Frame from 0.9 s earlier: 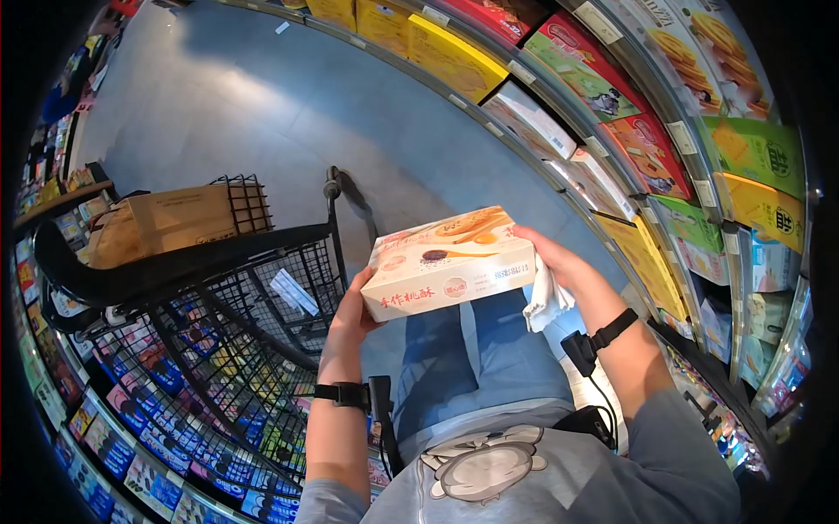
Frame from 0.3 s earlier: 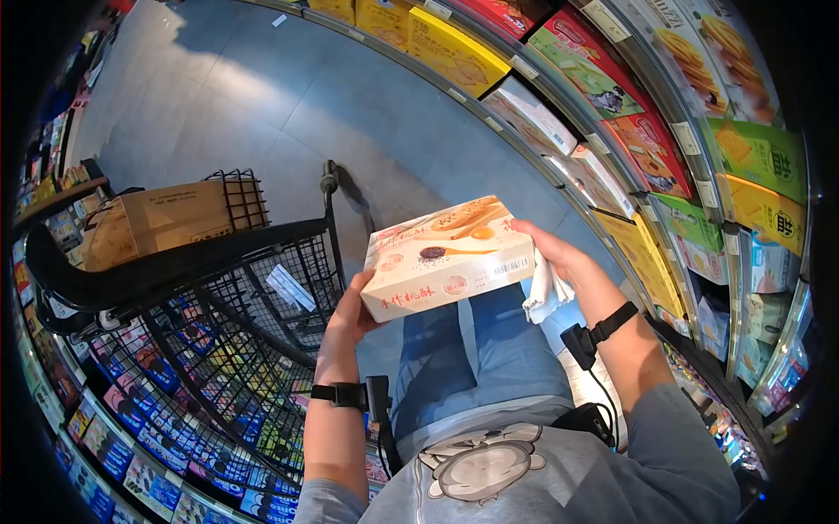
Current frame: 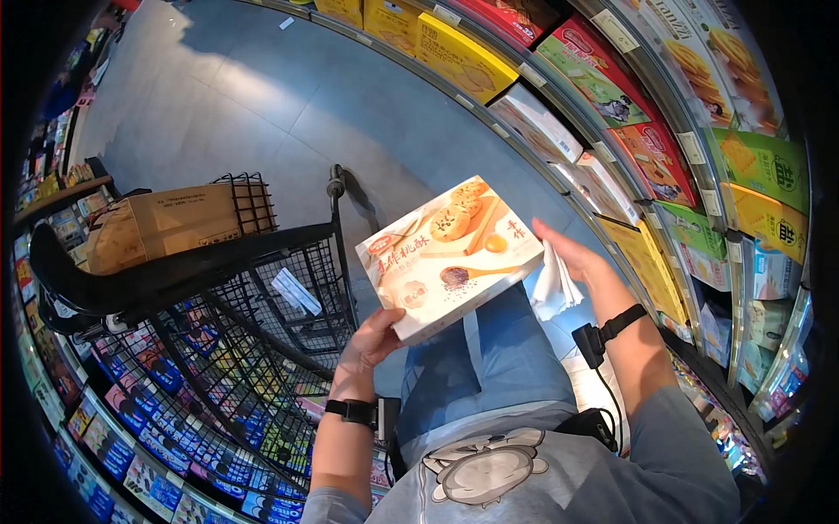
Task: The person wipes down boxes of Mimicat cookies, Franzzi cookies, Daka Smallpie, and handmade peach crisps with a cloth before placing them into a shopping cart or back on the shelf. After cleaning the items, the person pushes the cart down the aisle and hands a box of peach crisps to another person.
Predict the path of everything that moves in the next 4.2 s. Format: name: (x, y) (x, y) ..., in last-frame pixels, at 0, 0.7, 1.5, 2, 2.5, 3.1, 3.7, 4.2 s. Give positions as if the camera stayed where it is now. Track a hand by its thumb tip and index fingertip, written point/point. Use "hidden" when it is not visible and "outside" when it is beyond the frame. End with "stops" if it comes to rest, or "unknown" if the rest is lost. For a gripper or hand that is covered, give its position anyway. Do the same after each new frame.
cream box of peach crisps: (450, 259) (472, 242) (462, 255) (475, 215) (483, 279) (543, 326) (562, 315) (600, 333)
white cleaning cloth: (554, 284) (419, 256) (519, 192) (441, 278) (546, 237) (601, 291) (602, 343) (590, 367)
left hand: (398, 308)/(411, 295) (433, 315)/(416, 286) (409, 308)/(408, 280) (390, 270)/(424, 263) (419, 312)/(428, 302) (480, 353)/(473, 328) (531, 335)/(540, 336) (567, 356)/(576, 353)
right hand: (533, 220)/(521, 239) (414, 304)/(393, 264) (495, 223)/(491, 197) (449, 330)/(420, 308) (550, 246)/(545, 230) (605, 297)/(581, 297) (606, 353)/(595, 341) (577, 403)/(587, 375)

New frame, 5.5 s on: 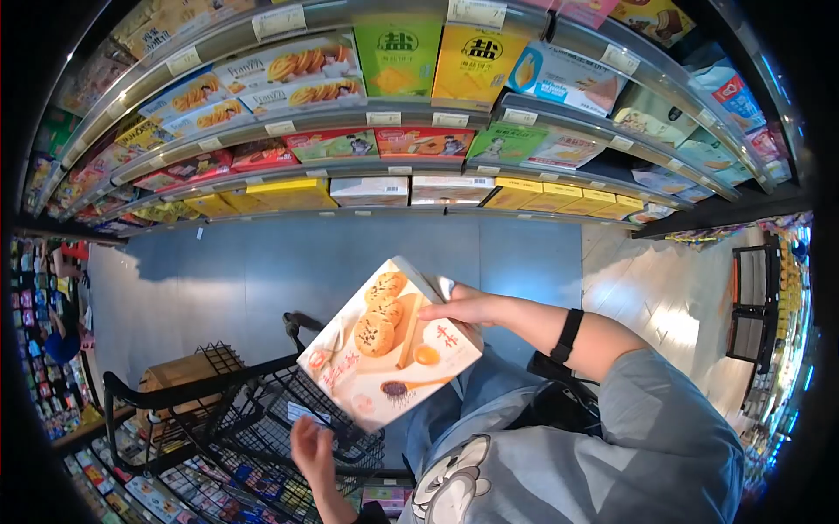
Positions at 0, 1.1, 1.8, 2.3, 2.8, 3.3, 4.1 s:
cream box of peach crisps: (388, 343) (205, 266) (98, 266) (69, 296) (48, 326) (43, 339) (39, 338)
white cleaning cloth: (448, 291) (213, 203) (91, 221) (59, 257) (36, 290) hidden hidden
black wire shopping cart: (249, 432) (212, 440) (198, 474) (180, 481) stops
left hand: (324, 436)/(309, 419) (150, 380)/(132, 374) (105, 391)/(103, 393) (84, 407)/(81, 406) (50, 386)/(52, 393) (44, 353)/(55, 365) (42, 354)/(48, 353)
right hand: (420, 314)/(422, 301) (206, 242)/(212, 191) (92, 248)/(96, 222) (61, 276)/(61, 264) (37, 300)/(40, 300) (37, 325)/(43, 331) (33, 323)/(37, 327)

